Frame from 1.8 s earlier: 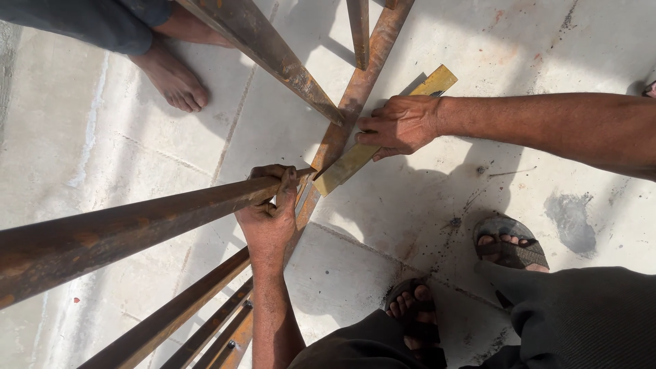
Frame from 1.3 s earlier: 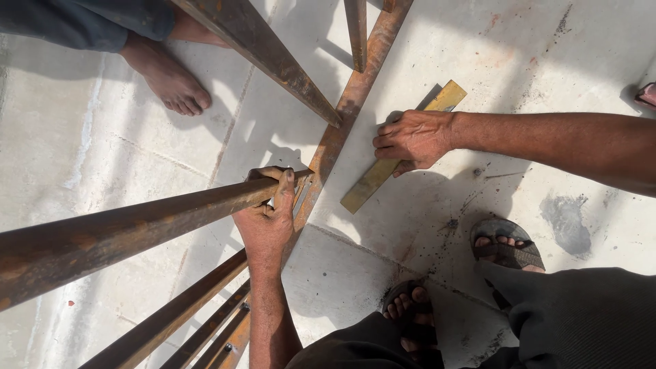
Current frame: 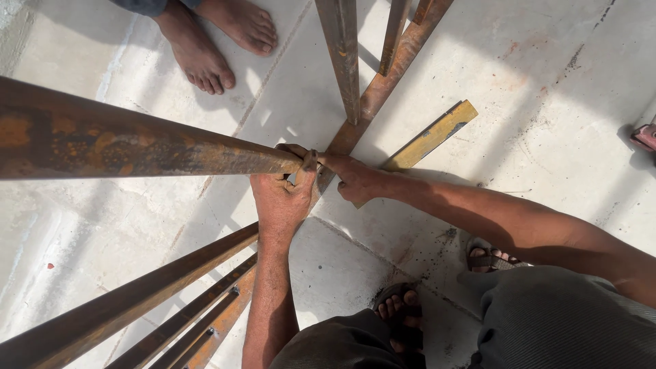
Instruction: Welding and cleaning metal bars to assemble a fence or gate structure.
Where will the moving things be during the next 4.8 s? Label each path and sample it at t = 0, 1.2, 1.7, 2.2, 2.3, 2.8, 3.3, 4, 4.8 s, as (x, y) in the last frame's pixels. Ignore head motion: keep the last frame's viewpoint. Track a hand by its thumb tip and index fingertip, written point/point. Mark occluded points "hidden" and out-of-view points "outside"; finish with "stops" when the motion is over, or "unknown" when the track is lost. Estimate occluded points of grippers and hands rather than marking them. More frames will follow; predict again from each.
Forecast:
pink and black welding electrode holder: (646, 136) (646, 136) (607, 150) (573, 162) (544, 164) (498, 158) (496, 162) (504, 160) (494, 163)
rusty square metal bar: (154, 146) (210, 165) (214, 171) (227, 173) (226, 170) (243, 170) (245, 171) (237, 173) (237, 172)

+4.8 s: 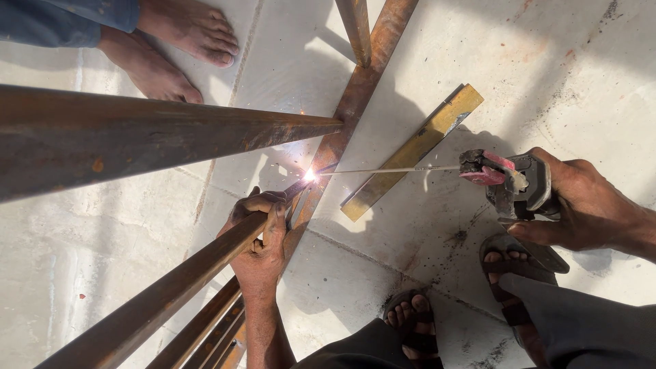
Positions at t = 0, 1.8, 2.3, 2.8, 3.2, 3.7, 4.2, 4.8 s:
pink and black welding electrode holder: (505, 179) hidden hidden hidden hidden outside stops
small metal spacer strip: (298, 208) (298, 208) (298, 208) (298, 208) (301, 193) (350, 174) (321, 161) (317, 155)
rusty square metal bar: (179, 284) (197, 266) (101, 321) stops
left hand: (284, 210)/(274, 204) (282, 205)/(278, 205) (394, 296)/(389, 294) (364, 227)/(344, 213) (305, 212)/(295, 198) (361, 181)/(354, 167) (341, 159)/(327, 148) (334, 164)/(318, 148)

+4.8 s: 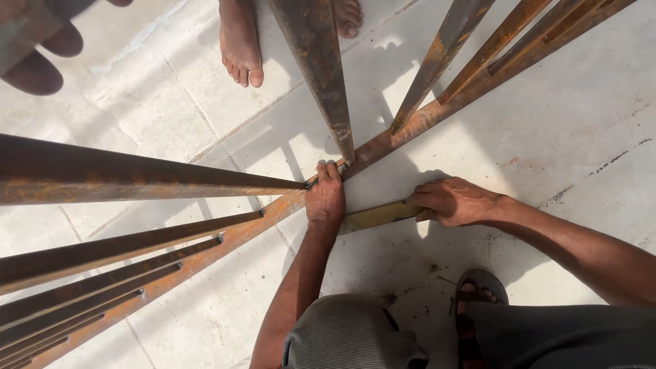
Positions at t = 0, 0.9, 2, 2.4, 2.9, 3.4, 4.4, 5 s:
rusty square metal bar: (320, 72) (340, 59) (222, 60) (220, 110) (232, 145) (246, 154) (238, 175) (242, 175)
left hand: (331, 187)/(327, 168) (334, 186)/(331, 174) (367, 143)/(361, 127) (370, 143)/(363, 131) (373, 141)/(362, 117) (369, 144)/(356, 122) (344, 28)/(357, 33) (347, 27)/(361, 32)
right hand: (419, 223)/(412, 203) (364, 183)/(358, 142) (449, 236)/(449, 205) (382, 189)/(373, 154) (359, 165)/(345, 133) (356, 162)/(344, 131) (355, 160)/(345, 127) (358, 156)/(344, 125)

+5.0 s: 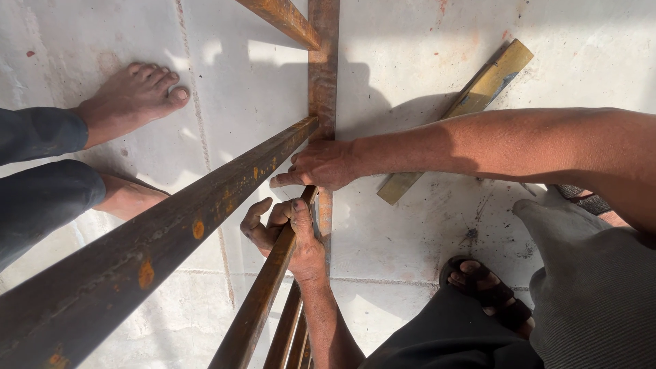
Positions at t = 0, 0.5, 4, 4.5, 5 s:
rusty square metal bar: (262, 290) (264, 290) (274, 277) stops
left hand: (167, 102)/(180, 91) (172, 103)/(183, 92) (296, 204)/(265, 207) stops

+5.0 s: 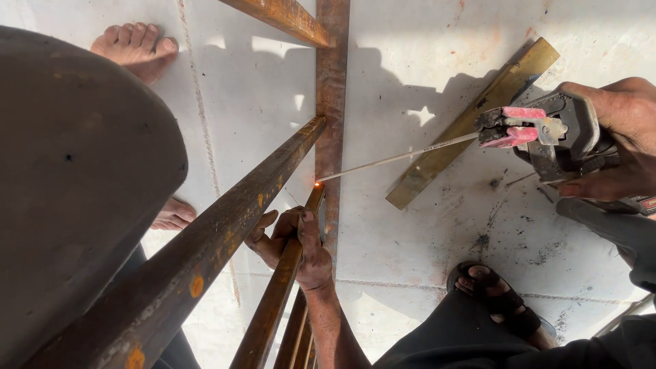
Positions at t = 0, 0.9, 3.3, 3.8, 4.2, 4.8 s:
pink and black welding electrode holder: (538, 131) (559, 127) hidden hidden outside outside
small metal spacer strip: hidden hidden (335, 236) (323, 223) (314, 224) (324, 178)
rusty square metal bar: (276, 292) (276, 292) outside stops
left hand: (303, 210)/(270, 212) (300, 210)/(269, 212) (526, 296)/(528, 280) (346, 226)/(310, 223) (324, 225)/(315, 223) (347, 165)/(326, 155)
right hand: (565, 192)/(532, 133) (558, 197)/(513, 129) outside (510, 148)/(470, 123) (482, 137)/(443, 127) (483, 143)/(446, 130)

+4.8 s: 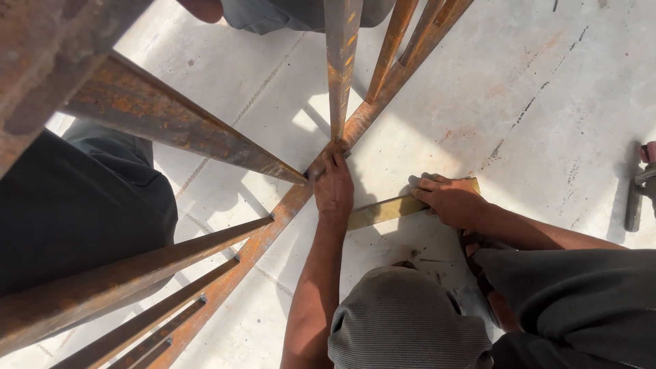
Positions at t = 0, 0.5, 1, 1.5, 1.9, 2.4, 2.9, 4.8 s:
pink and black welding electrode holder: (646, 174) (646, 174) (646, 174) (646, 174) (646, 174) (646, 174) (646, 174) (517, 184)
small metal spacer strip: (329, 163) (323, 159) (327, 151) (328, 147) hidden hidden hidden (377, 116)
rusty square metal bar with orange spots: (341, 62) (341, 62) (341, 62) (301, 8) outside outside outside (357, 55)
left hand: (340, 175)/(333, 158) (334, 169)/(325, 157) (330, 172)/(324, 158) (330, 169)/(316, 143) (369, 79)/(353, 85) (371, 77)/(358, 104) (376, 82)/(362, 107) (361, 92)/(349, 106)
right hand: (429, 212)/(414, 191) (428, 209)/(409, 187) (413, 183)/(396, 161) (363, 140)/(347, 137) (364, 138)/(338, 136) (344, 133)/(330, 124) (348, 132)/(337, 128) (537, 211)/(531, 174)

